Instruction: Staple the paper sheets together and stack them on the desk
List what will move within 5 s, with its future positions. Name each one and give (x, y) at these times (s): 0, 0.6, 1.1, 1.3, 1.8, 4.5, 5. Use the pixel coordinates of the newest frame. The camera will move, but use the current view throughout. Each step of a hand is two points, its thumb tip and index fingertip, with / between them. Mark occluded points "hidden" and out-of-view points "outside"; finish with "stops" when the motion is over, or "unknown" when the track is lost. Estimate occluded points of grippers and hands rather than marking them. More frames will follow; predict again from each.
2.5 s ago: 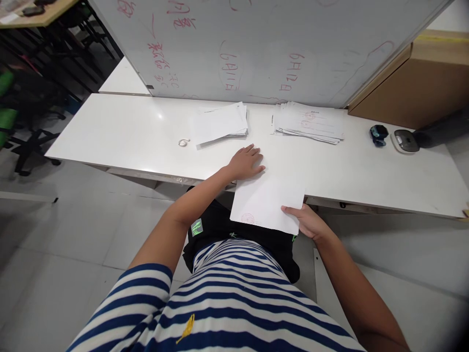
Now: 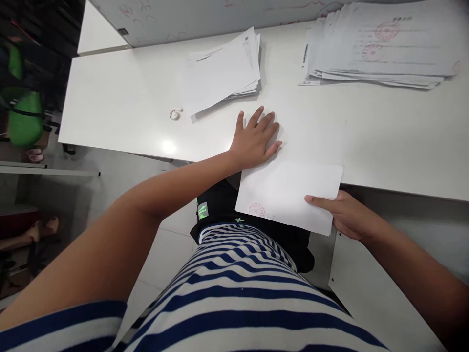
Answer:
left hand: (281, 143)/(281, 126) (281, 142)/(283, 124) (277, 141)/(280, 126) (277, 141)/(279, 125) (276, 141)/(279, 127) (234, 121)/(242, 116) (234, 122)/(241, 119)

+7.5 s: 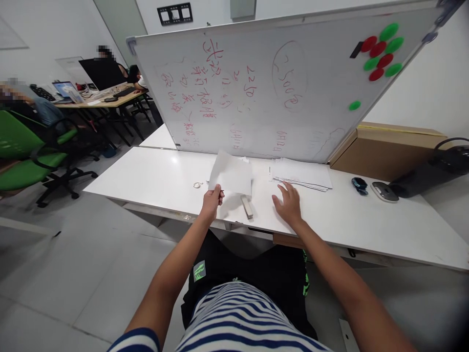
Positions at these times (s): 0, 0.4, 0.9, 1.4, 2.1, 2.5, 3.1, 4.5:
blank white paper sheets: (231, 175) (260, 192) (288, 203) (286, 207) (284, 207) (294, 210) (286, 230) (288, 232)
printed form sheet: hidden (226, 169) (226, 169) (235, 168) (241, 185) (258, 215) (259, 214) hidden
left hand: (221, 183)/(221, 193) (243, 202)/(242, 214) (236, 185)/(236, 175) (223, 184)/(226, 185) (230, 180)/(232, 181) (260, 236)/(266, 236) (276, 251)/(277, 249) (260, 229)/(262, 228)
right hand: (274, 196)/(277, 185) (277, 202)/(274, 198) (300, 218)/(301, 216) (300, 222)/(300, 220) (298, 223)/(299, 221) (305, 228)/(306, 228) (298, 250)/(298, 243) (300, 244)/(298, 237)

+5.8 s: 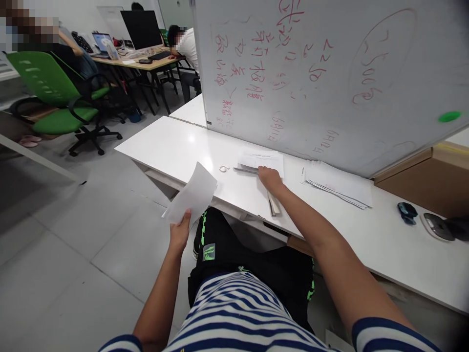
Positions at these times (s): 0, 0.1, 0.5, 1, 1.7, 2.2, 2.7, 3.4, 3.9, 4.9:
blank white paper sheets: (193, 196) (194, 195) (202, 197) (288, 206) (275, 239) hidden hidden hidden hidden hidden
paper sheets with black text: (261, 162) (261, 162) (259, 156) (422, 226) (323, 234) (319, 236) (346, 250) (350, 223) (345, 226) (351, 227)
left hand: (190, 209)/(185, 205) (192, 209)/(188, 206) (203, 211)/(200, 205) (287, 216)/(286, 211) (277, 215)/(289, 222) (292, 231)/(287, 234) (306, 232)/(315, 233) (326, 213)/(319, 200) (322, 208)/(311, 189) (328, 217)/(328, 214)
right hand: (268, 177)/(262, 174) (267, 177)/(262, 174) (267, 162)/(265, 161) (382, 237)/(370, 231) (317, 248)/(319, 249) (315, 253)/(326, 251) (355, 259)/(360, 252) (355, 232)/(357, 228) (354, 241)/(352, 238) (352, 234)/(349, 226)

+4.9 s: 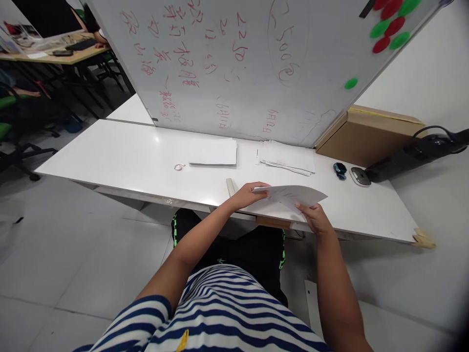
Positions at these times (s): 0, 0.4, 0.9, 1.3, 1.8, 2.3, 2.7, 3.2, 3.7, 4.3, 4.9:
paper sheets with black text: (289, 198) (289, 195) (266, 222) (261, 222) (254, 223) (254, 234) (261, 232) (285, 193) (279, 200) (258, 230) (251, 226)
left hand: (270, 194)/(273, 191) (270, 189)/(273, 192) (239, 177)/(233, 175) (244, 180)/(238, 176) (243, 180)/(239, 177) (214, 194)/(215, 193) (243, 227)/(245, 227) (270, 190)/(272, 187) (262, 198)/(262, 199) (242, 175)/(240, 175) (245, 177)/(242, 177)
right hand: (295, 202)/(295, 195) (295, 199)/(297, 194) (279, 221)/(278, 221) (273, 221)/(272, 220) (265, 223)/(264, 221) (266, 232)/(264, 227) (270, 237)/(269, 230) (285, 201)/(287, 198) (286, 211)/(287, 210) (269, 237)/(268, 236) (263, 232)/(262, 231)

